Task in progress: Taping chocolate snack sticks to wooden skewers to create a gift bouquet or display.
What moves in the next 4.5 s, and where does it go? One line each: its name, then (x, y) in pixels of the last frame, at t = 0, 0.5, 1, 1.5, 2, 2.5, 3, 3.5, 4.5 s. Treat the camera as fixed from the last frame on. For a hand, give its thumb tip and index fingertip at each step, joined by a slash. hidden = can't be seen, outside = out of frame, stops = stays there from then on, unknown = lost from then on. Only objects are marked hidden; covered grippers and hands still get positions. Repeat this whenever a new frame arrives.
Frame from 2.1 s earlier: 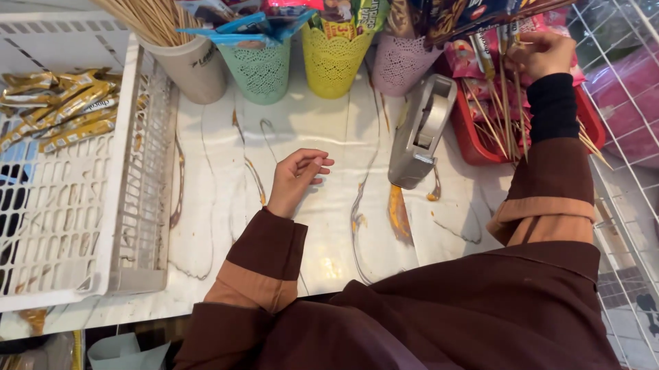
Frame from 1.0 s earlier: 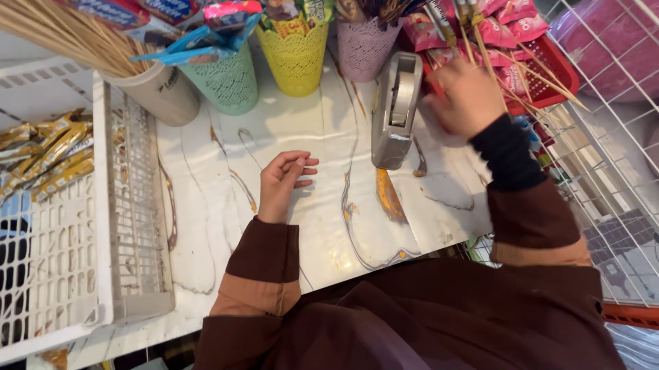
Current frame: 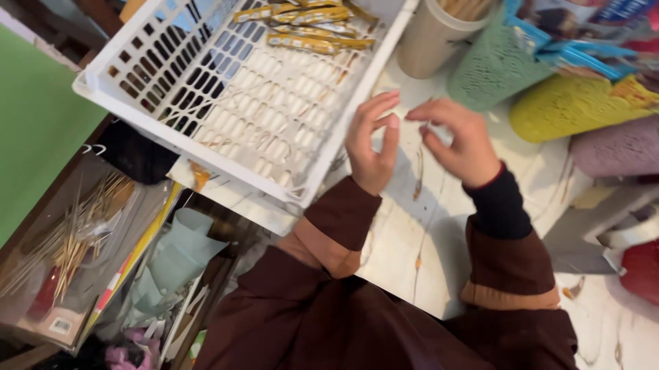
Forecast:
gold Chocolatos snack stick: (302, 43) (286, 47) (286, 41) (298, 57) (335, 15) (446, 116) (487, 113) (492, 117) (481, 113)
left hand: (393, 117)/(394, 99) (334, 141)/(306, 94) (324, 133)/(305, 88) (335, 130)/(318, 88) (362, 126)/(345, 83) (428, 119)/(401, 79) (440, 135)/(440, 118) (444, 148)/(449, 130) (441, 143)/(442, 132)
right hand: (422, 133)/(412, 117) (320, 52)/(310, 46) (318, 63)/(318, 44) (326, 60)/(327, 58) (369, 50)/(375, 36) (456, 136)/(464, 120) (500, 115)/(509, 95) (492, 121)/(497, 87) (482, 121)/(471, 102)

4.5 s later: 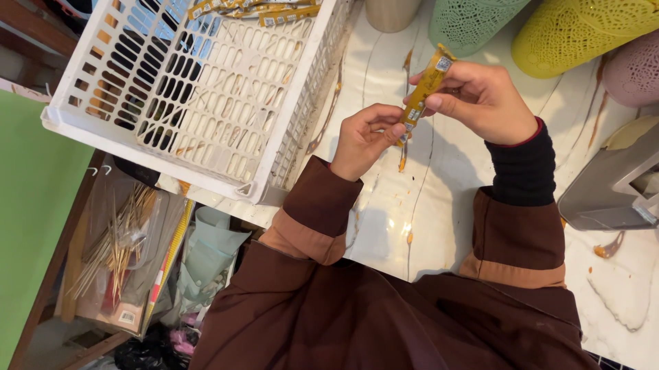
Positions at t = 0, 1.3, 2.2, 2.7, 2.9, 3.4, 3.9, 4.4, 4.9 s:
gold Chocolatos snack stick: (423, 95) (410, 89) (402, 89) (404, 92) (406, 92) (413, 86) (439, 57) (459, 54) (479, 50)
left hand: (402, 129)/(404, 115) (399, 124)/(401, 109) (397, 121)/(399, 107) (400, 126)/(398, 109) (404, 129)/(401, 112) (408, 134)/(402, 111) (377, 54)/(377, 45) outside outside
right hand: (432, 101)/(418, 81) (411, 107)/(416, 89) (407, 103)/(407, 86) (415, 90)/(409, 88) (419, 84)/(412, 89) (413, 103)/(416, 85) (434, 79)/(438, 52) (452, 78)/(459, 52) (471, 77)/(480, 50)

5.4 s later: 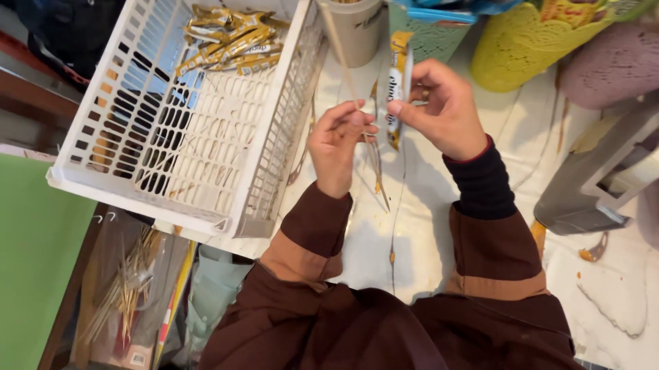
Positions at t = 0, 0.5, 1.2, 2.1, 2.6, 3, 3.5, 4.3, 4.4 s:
gold Chocolatos snack stick: (396, 89) (386, 76) (388, 82) (393, 90) (383, 94) (378, 97) (399, 122) (418, 126) (417, 124)
wooden skewer: (355, 103) (360, 107) (389, 133) (382, 130) (375, 135) (372, 142) (382, 174) (403, 170) (402, 167)
left hand: (355, 117)/(356, 102) (361, 125)/(364, 112) (386, 147)/(388, 135) (380, 141)/(372, 128) (375, 135)/(375, 117) (375, 137)/(378, 121) (386, 147)/(397, 139) (410, 146)/(418, 144) (408, 144)/(417, 141)
right hand: (393, 107)/(401, 84) (390, 93)/(384, 71) (391, 97)/(390, 79) (389, 99)/(389, 77) (381, 104)/(376, 80) (381, 106)/(375, 85) (430, 131)/(426, 109) (653, 202)/(618, 194) (632, 198)/(619, 192)

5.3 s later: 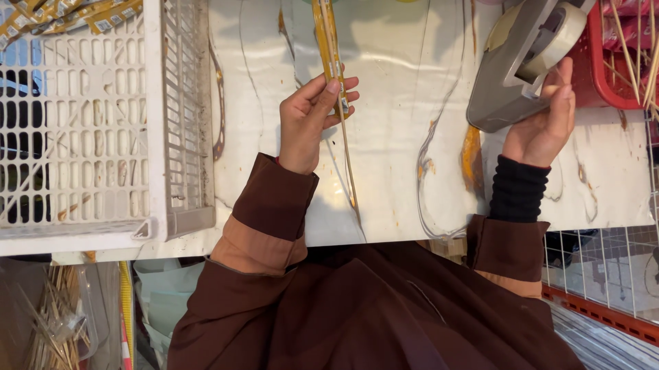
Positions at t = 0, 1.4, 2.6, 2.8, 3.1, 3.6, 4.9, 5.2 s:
gold Chocolatos snack stick: (331, 57) (328, 61) (317, 55) (316, 53) (319, 51) (324, 50) (326, 62) (327, 66)
wooden skewer: (340, 105) (336, 113) (327, 119) (326, 116) (325, 115) (328, 115) (333, 130) (332, 130)
piece of clear tape: hidden (532, 103) (324, 63) (321, 61) (317, 72) (320, 69) hidden hidden
left hand: (333, 83)/(344, 68) (329, 81)/(335, 66) (319, 90)/(325, 67) (318, 91)/(325, 67) (322, 92)/(327, 68) (325, 95)/(330, 71) (329, 105)/(332, 88) (324, 103)/(331, 89)
right hand: (570, 91)/(560, 74) (535, 109)/(540, 94) (355, 60)/(320, 73) (355, 49)/(318, 69) (349, 51)/(314, 67) (336, 67)/(316, 60) (331, 84)/(320, 74) (333, 86)/(321, 78)

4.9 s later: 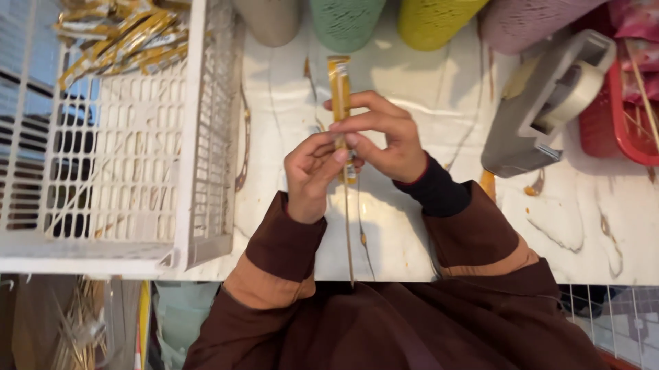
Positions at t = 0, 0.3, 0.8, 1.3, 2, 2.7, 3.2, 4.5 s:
right hand: (346, 137)/(336, 128) (347, 138)/(337, 131) (344, 145)/(333, 135) (344, 144)/(333, 135) (348, 143)/(333, 134) (373, 147)/(332, 125) (366, 152)/(333, 122) (355, 130)/(388, 48)

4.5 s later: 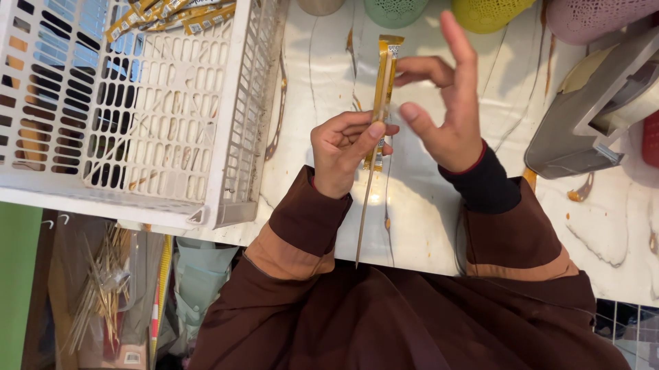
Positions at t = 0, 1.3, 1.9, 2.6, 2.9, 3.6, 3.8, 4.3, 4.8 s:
gold Chocolatos snack stick: (382, 103) (390, 105) (382, 104) (382, 107) (383, 108) (398, 109) (397, 109) (391, 107) (388, 104)
wooden skewer: (373, 159) (380, 159) (374, 158) (373, 159) (372, 160) (386, 159) (387, 160) (375, 160) (372, 159)
right hand: (400, 109)/(450, 20) (389, 112)/(418, 39) (383, 128)/(412, 44) (383, 138)/(407, 46) (387, 130)/(406, 46) (399, 108)/(418, 38) (397, 103)/(416, 37) (398, 99)/(413, 35) (390, 114)/(403, 40)

